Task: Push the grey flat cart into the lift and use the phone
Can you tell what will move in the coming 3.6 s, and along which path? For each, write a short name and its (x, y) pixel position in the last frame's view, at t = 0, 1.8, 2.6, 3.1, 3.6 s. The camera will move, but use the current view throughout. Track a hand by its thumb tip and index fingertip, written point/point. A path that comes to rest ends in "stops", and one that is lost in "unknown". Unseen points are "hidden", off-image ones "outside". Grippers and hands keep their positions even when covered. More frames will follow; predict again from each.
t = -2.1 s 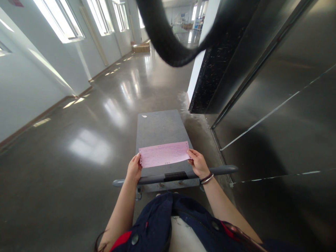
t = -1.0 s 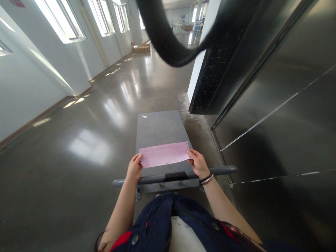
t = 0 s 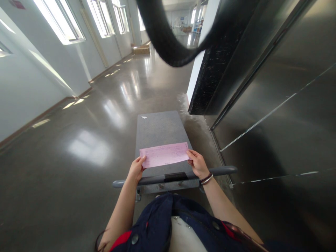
pink paper slip: (165, 155) (161, 155) (159, 156) stops
black smartphone with reddish case: hidden (242, 151) (207, 171) (209, 185) (210, 173)
left hand: (147, 156)/(147, 156) (144, 157)/(144, 156) (143, 157)/(143, 156) (140, 158)/(141, 156) (140, 157)/(141, 156)
right hand: (186, 152)/(185, 153) (248, 164)/(247, 159) (221, 164)/(191, 170) (223, 162)/(194, 172) (227, 160)/(193, 160)

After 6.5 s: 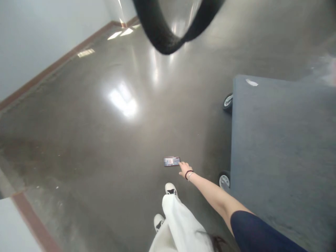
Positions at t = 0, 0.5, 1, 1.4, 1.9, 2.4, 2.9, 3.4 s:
black smartphone with reddish case: (172, 161) (173, 161) (183, 202) hidden hidden hidden hidden hidden
right hand: (180, 172)/(178, 162) (173, 162)/(171, 160) (205, 229)/(181, 238) unknown

